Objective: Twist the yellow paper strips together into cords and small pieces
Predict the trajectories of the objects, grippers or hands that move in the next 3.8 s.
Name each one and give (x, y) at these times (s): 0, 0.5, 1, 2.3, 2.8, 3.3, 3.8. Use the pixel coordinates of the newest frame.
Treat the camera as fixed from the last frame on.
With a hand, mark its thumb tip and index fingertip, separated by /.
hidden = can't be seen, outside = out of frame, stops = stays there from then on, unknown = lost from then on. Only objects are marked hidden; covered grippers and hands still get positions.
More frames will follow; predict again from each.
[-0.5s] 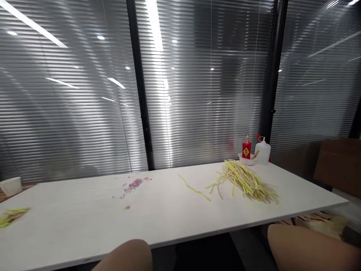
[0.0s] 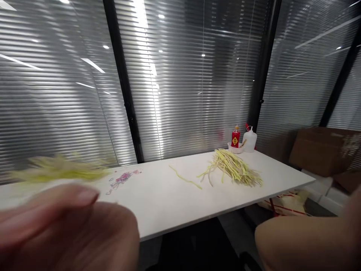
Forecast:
loose bunch of yellow and beige strips: (59, 170) (59, 170) (59, 170) (59, 170) (111, 196) (107, 198) (63, 202)
long folded beige strip: hidden (62, 229) (42, 246) (41, 208) (60, 199) hidden hidden

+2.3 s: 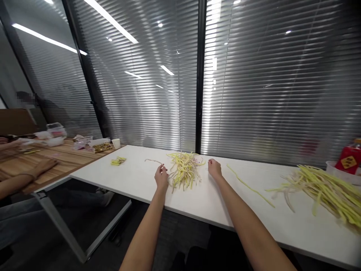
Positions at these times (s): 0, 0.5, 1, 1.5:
loose bunch of yellow and beige strips: (183, 169) (183, 170) (181, 170) (159, 162)
long folded beige strip: (155, 161) (162, 159) hidden hidden
left hand: (165, 166)/(164, 164) (173, 171)/(173, 167) (175, 173)/(177, 170) (164, 164)/(170, 167)

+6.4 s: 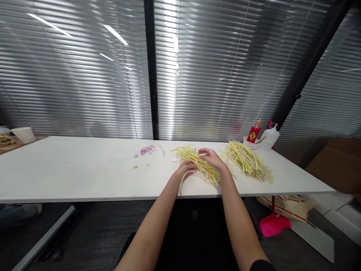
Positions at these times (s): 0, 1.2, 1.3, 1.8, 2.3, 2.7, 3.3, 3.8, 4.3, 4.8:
short bent beige strip: hidden hidden (213, 143) (199, 142) (177, 149) (161, 154) stops
right hand: (201, 156)/(198, 152) (213, 148)/(212, 151) (214, 145)/(213, 149) (205, 146)/(206, 149) (177, 137)/(177, 133) (205, 154)/(208, 153) (195, 152)/(200, 148) (195, 170)/(199, 151) (198, 170)/(198, 153) (197, 169)/(196, 157)

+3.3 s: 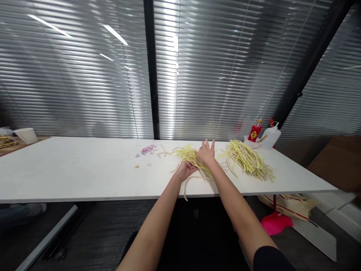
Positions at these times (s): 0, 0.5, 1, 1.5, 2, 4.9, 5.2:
loose bunch of yellow and beige strips: (196, 160) (197, 160) (196, 160) (195, 160) (195, 162) (234, 140) (224, 142)
left hand: (192, 167)/(197, 159) (197, 170)/(200, 163) (187, 167)/(191, 164) (187, 163)/(193, 154) (189, 161)/(195, 153) (214, 136)/(221, 139) (215, 132)/(228, 134)
right hand: (196, 151)/(201, 147) (196, 169)/(200, 150) (199, 169)/(199, 152) (198, 169)/(197, 156) (199, 168)/(196, 161) (228, 136)/(228, 135) unknown

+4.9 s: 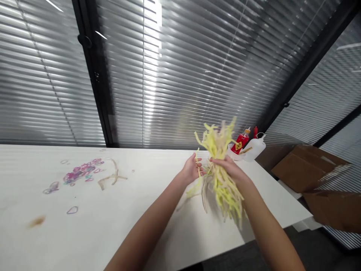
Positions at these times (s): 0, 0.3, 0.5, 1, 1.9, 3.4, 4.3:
loose bunch of yellow and beige strips: (222, 167) (208, 168) (215, 171) (223, 182) hidden hidden hidden
short bent beige strip: (108, 179) (108, 179) (108, 179) (108, 179) (108, 179) (150, 173) (108, 163)
short curved beige strip: (116, 169) (116, 169) (116, 169) (116, 169) (116, 169) (81, 215) (48, 186)
left hand: (195, 154)/(203, 158) (197, 152)/(214, 155) (205, 154)/(209, 155) (118, 176)/(116, 171) (100, 180)/(100, 182) (46, 218)/(53, 219) (30, 193)/(33, 195)

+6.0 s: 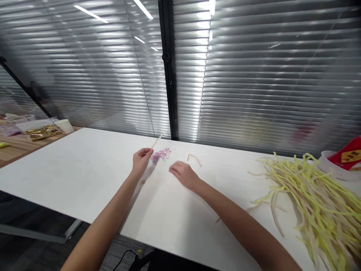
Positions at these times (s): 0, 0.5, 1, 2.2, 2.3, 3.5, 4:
short bent beige strip: (194, 157) (192, 158) (190, 158) (168, 149) (168, 148) (173, 153) (173, 153)
short curved beige strip: (156, 142) (187, 143) (190, 155) (167, 147) (167, 145) (167, 151) (167, 151)
pile of pink and purple rubber bands: (161, 155) (161, 155) (159, 156) (161, 149) (161, 149) (154, 153) (154, 153)
left hand: (154, 151)/(153, 151) (182, 162)/(182, 163) (176, 162)/(178, 163) (155, 145)/(154, 144) (155, 144)/(154, 141) unknown
right hand: (171, 170)/(171, 173) (185, 147)/(181, 148) (195, 158)/(197, 159) (172, 150)/(172, 149) (171, 150)/(170, 147) unknown

